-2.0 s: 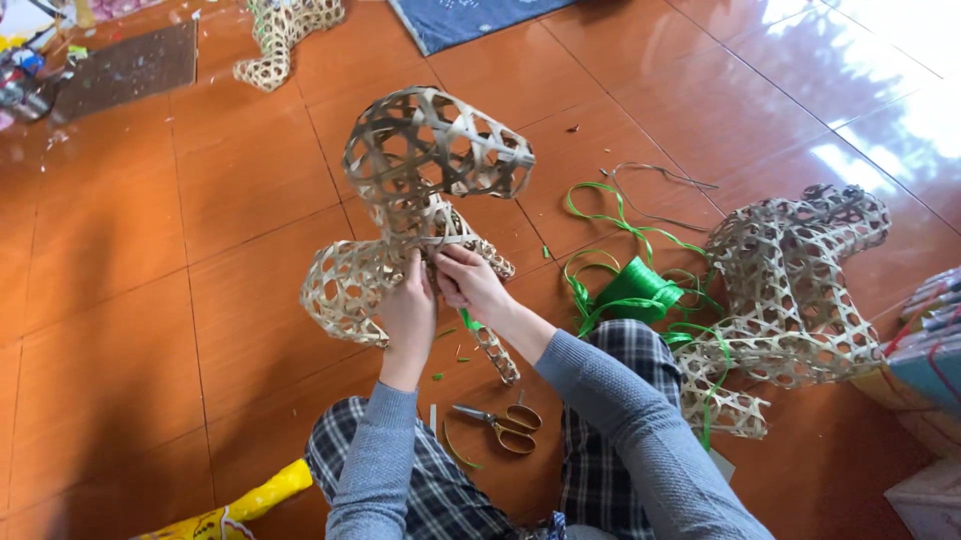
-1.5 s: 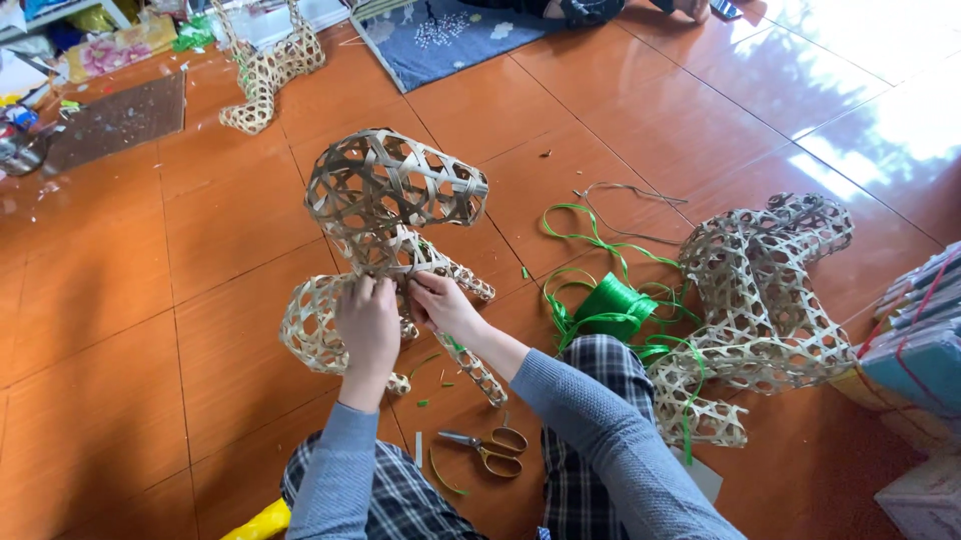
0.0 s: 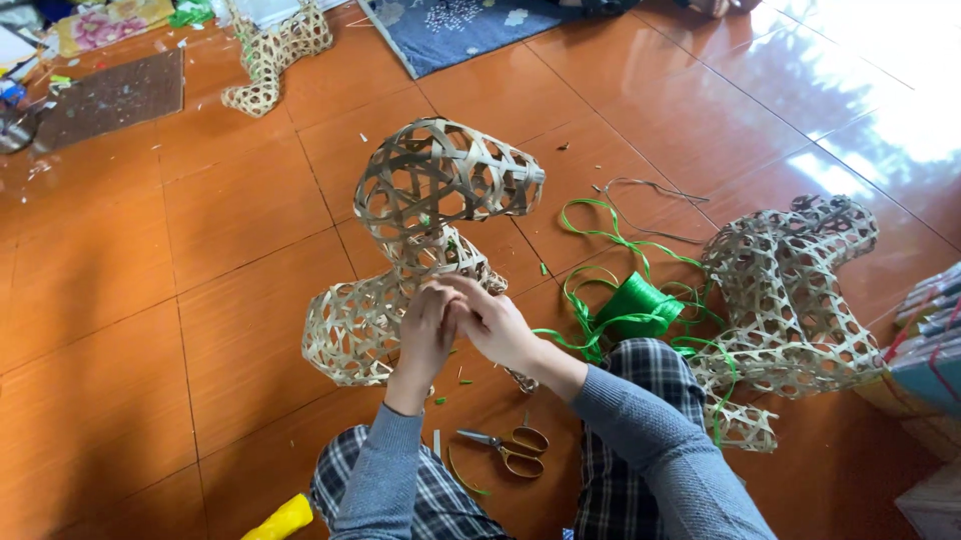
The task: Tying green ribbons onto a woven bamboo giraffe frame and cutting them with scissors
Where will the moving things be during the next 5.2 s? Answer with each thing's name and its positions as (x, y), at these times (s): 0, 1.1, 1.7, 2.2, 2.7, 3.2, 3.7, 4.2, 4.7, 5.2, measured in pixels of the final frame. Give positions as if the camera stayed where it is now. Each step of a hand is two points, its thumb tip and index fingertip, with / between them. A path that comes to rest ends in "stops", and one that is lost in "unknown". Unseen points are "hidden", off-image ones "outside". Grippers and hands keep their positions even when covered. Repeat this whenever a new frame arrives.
woven bamboo giraffe frame: (423, 252) (431, 254) (442, 259) (441, 256) (452, 249) (441, 253) stops
length of green ribbon: hidden (476, 321) (479, 344) (488, 342) (504, 331) (506, 332) (529, 284) (496, 276) (470, 285) (497, 336)
left hand: (459, 301)/(459, 296) (464, 284)/(462, 284) (438, 318)/(441, 307) (476, 306)/(483, 301) (478, 308)/(483, 294) (474, 293)/(478, 284) (474, 294)/(478, 289) (462, 284)/(463, 271) (461, 296)/(457, 272) (469, 293)/(459, 285)
right hand: (457, 309)/(441, 276) (463, 297)/(456, 286) (497, 281)/(498, 278) (488, 274)/(487, 279) (495, 285)/(485, 281) (486, 297)/(485, 294) (485, 298)/(464, 273) (478, 294)/(472, 291) (473, 298)/(477, 296) (464, 286)/(457, 283)

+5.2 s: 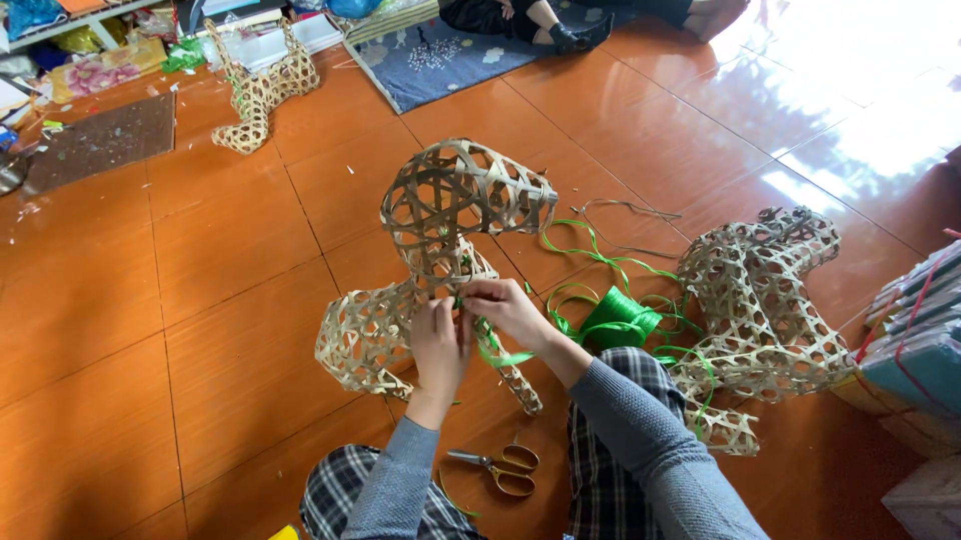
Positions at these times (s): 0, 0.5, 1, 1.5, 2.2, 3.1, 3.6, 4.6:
woven bamboo giraffe frame: (432, 267) (434, 272) (437, 270) (449, 266) (446, 279) (453, 258) stops
gold-handled scissors: (500, 467) (500, 467) (500, 467) (498, 469) (496, 472) (514, 335) (510, 326) (665, 358)
length of green ribbon: (493, 348) (481, 323) (468, 309) (506, 351) (499, 349) (478, 355) (478, 355) (490, 338)
left hand: (465, 309)/(455, 301) (462, 316)/(460, 335) (484, 320)/(469, 330) (482, 317)/(468, 328) (478, 329)/(473, 328) (459, 327)/(467, 324) (460, 324)/(461, 345) (449, 317)/(464, 321)
right hand: (460, 301)/(453, 299) (470, 287)/(474, 277) (480, 336)/(481, 334) (489, 458)/(503, 459) (513, 476)/(505, 464) (512, 337)/(510, 356) (501, 334)/(506, 352) (637, 359)/(647, 352)

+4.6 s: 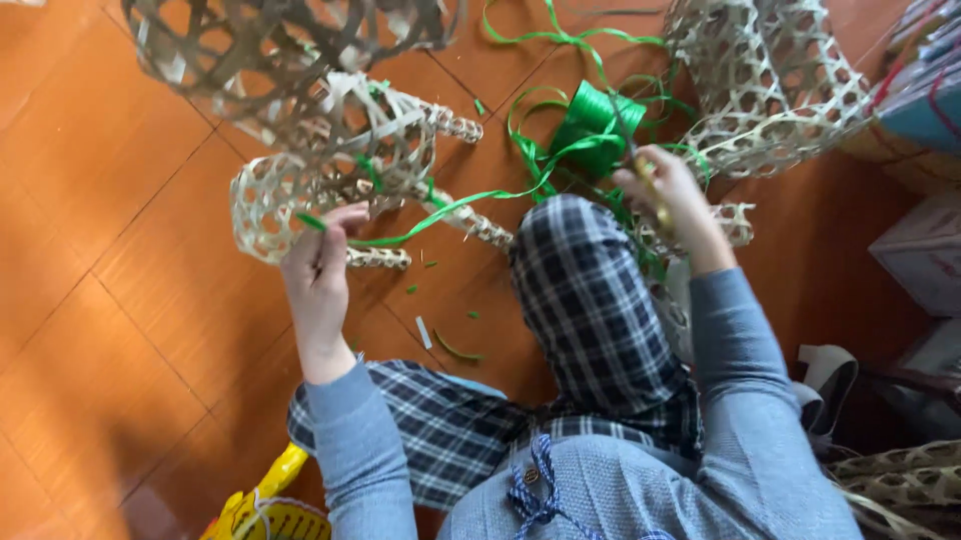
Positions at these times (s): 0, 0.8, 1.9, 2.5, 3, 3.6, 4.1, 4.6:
gold-handled scissors: (643, 172) (605, 112) (436, 305) hidden hidden (614, 171) (566, 160) (591, 190)
spool of green ribbon: (598, 129) (598, 129) (499, 239) (487, 180) (632, 107) (625, 114) stops
length of green ribbon: (405, 233) (432, 250) (402, 158) (389, 234) (410, 224) (348, 209) (372, 207) (419, 281)
left hand: (335, 224)/(365, 218) (332, 255)/(385, 253) (390, 245)/(404, 244) (335, 279)/(349, 266) (279, 291)/(310, 278) (178, 268)/(200, 249) (169, 293)/(201, 282) (535, 198)/(536, 189)
right hand: (609, 181)/(620, 168) (583, 136)/(614, 123) (437, 307)/(411, 275) (490, 196)/(492, 191) (575, 140)/(590, 138) (610, 175)/(609, 184) (568, 143)/(545, 169) (581, 195)/(570, 200)

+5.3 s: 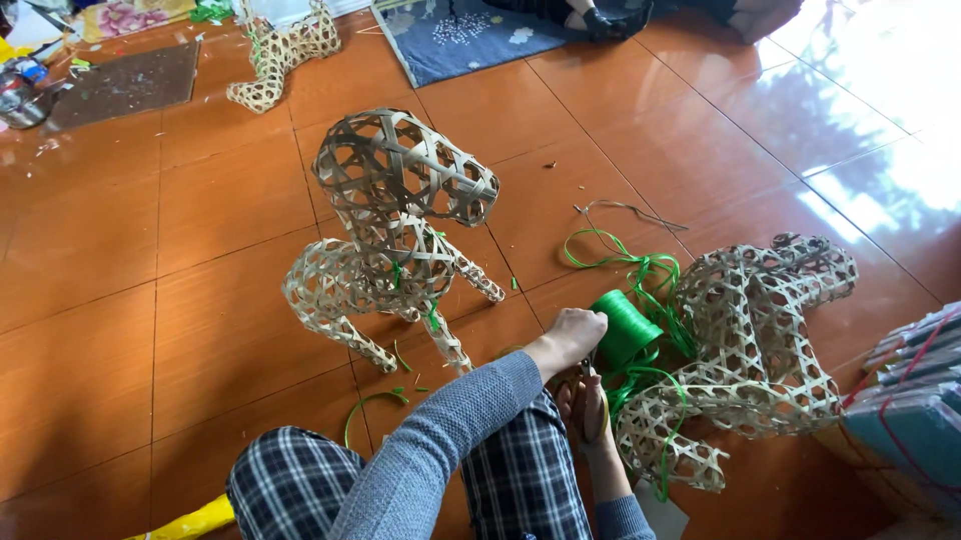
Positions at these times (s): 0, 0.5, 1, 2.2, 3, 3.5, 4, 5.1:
gold-handled scissors: (590, 390) (592, 386) (558, 416) hidden hidden hidden hidden hidden
length of green ribbon: (372, 405) (381, 399) (385, 404) (422, 383) (435, 368) (435, 370) (427, 385) (439, 381)
left hand: (589, 325)/(595, 327) (591, 338)/(592, 335) (554, 350)/(559, 354) (428, 341)/(418, 333) (424, 336)/(423, 334) (428, 337)/(421, 333) (429, 342)/(418, 339) (429, 339)/(421, 345)
right hand: (602, 368)/(561, 393) (598, 366)/(568, 372) (559, 434)/(567, 422) (426, 345)/(427, 335) (434, 337)/(434, 318) (424, 342)/(431, 342) (427, 347)/(436, 345) (432, 343)/(443, 341)

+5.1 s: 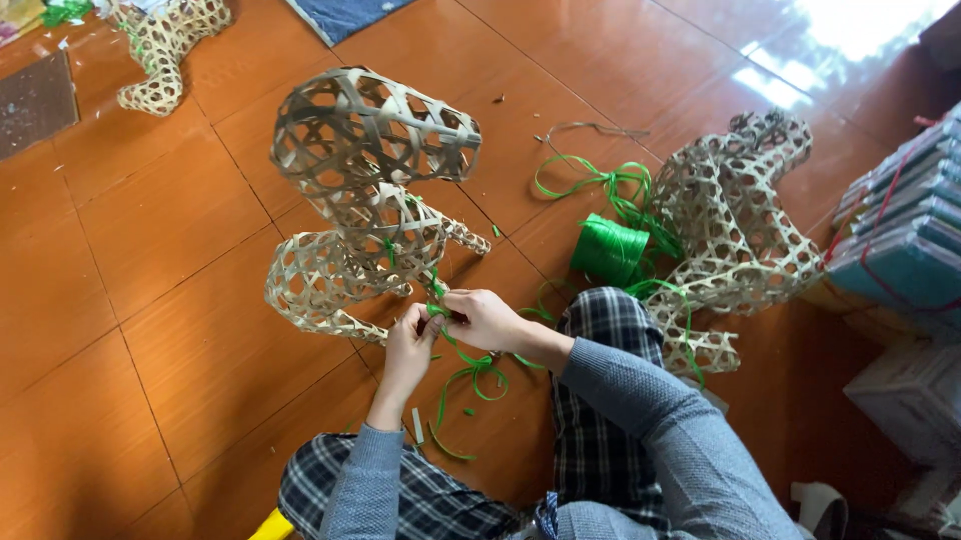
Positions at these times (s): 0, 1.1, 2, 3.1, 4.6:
length of green ribbon: (466, 360) (461, 363) (468, 362) (415, 284) (408, 400)
left hand: (443, 321)/(436, 330) (450, 321)/(437, 306) (446, 323)/(447, 320) (306, 313)/(305, 316) (124, 465)/(127, 461)
right hand: (448, 324)/(458, 320) (444, 324)/(453, 319) (455, 316)/(437, 304) (520, 250)/(518, 244) outside

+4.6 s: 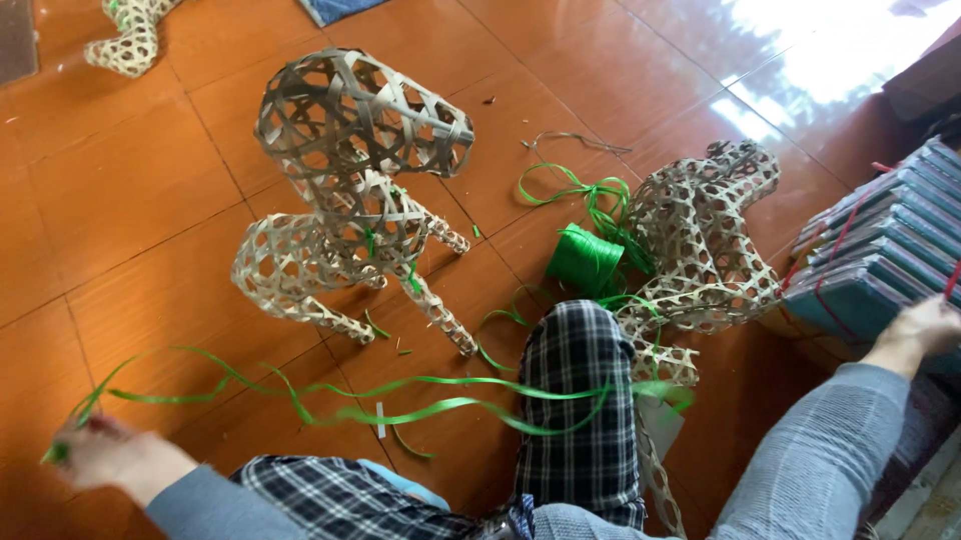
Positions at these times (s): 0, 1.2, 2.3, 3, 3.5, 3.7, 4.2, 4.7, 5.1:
length of green ribbon: (383, 393) (412, 352) (419, 366) (419, 364) (413, 367) (413, 369) (407, 364) (398, 359) (427, 321)
left hand: (59, 446)/(63, 441) (413, 323)/(409, 312) (407, 343)/(411, 318) (408, 327)/(408, 305) (402, 317)/(405, 310) (400, 316)/(403, 312) (398, 317)/(398, 310) (389, 305)/(388, 301) (367, 290)/(371, 279)
right hand: (948, 287)/(935, 293) (410, 330)/(406, 316) (430, 286)/(433, 289) (424, 315)/(418, 312) (425, 322)/(420, 315) (426, 321)/(422, 314) (398, 318)/(395, 312) (409, 302)/(409, 294) (435, 246)/(440, 242)

